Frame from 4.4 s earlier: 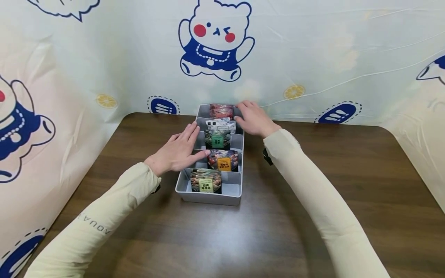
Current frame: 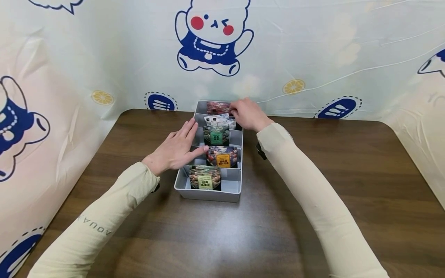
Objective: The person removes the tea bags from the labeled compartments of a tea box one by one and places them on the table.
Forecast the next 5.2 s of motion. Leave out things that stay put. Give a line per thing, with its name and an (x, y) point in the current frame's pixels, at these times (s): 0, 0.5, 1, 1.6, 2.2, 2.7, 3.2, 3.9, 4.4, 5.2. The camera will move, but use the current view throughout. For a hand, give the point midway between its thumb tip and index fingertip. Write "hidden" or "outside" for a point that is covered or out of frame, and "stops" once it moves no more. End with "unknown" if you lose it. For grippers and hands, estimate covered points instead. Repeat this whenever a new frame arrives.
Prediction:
red and black tea bag: (219, 109) (223, 109) (229, 100) (238, 97) (248, 98) (257, 100) (262, 104) (261, 114) (261, 124) (259, 131)
right hand: (224, 112) (227, 106) (233, 94) (242, 88) (252, 87) (261, 87) (266, 92) (264, 102) (264, 113) (261, 121)

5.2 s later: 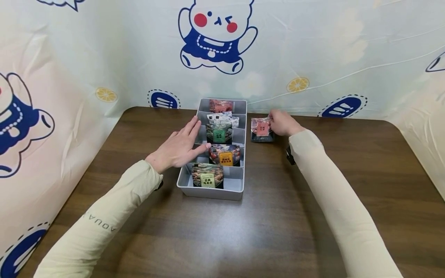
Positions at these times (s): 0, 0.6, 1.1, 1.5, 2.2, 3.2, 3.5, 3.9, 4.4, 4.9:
right hand: (264, 119) (265, 121) (264, 121) (263, 122) (266, 123) (263, 114) (256, 103) (242, 100) (229, 102) (224, 102)

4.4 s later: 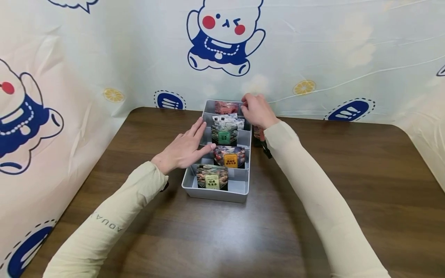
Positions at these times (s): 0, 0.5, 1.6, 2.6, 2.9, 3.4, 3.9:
right hand: (235, 103) (230, 103) (228, 106) (227, 109) (228, 110) (229, 111) (232, 107)

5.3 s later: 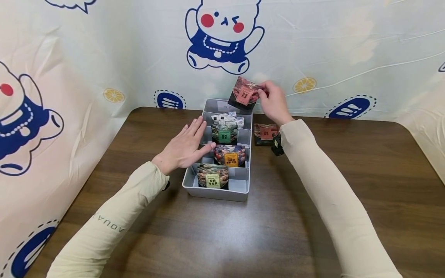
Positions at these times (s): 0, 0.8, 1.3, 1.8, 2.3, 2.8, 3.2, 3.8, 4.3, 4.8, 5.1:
red and black tea bag: (245, 94) (257, 101) (265, 106) (272, 113) (284, 118) (290, 122) (293, 127) (298, 131) (298, 133) stops
right hand: (252, 89) (263, 91) (270, 95) (277, 101) (287, 106) (293, 112) (296, 115) (300, 120) (300, 123) stops

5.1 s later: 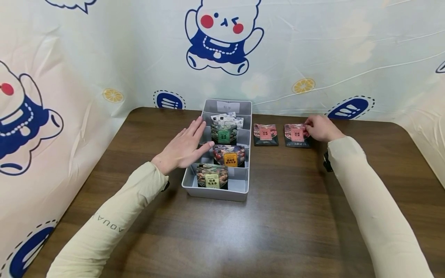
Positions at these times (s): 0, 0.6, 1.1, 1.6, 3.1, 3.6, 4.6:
right hand: (300, 126) (300, 127) (302, 126) (302, 126) (263, 116) (243, 115) (234, 119)

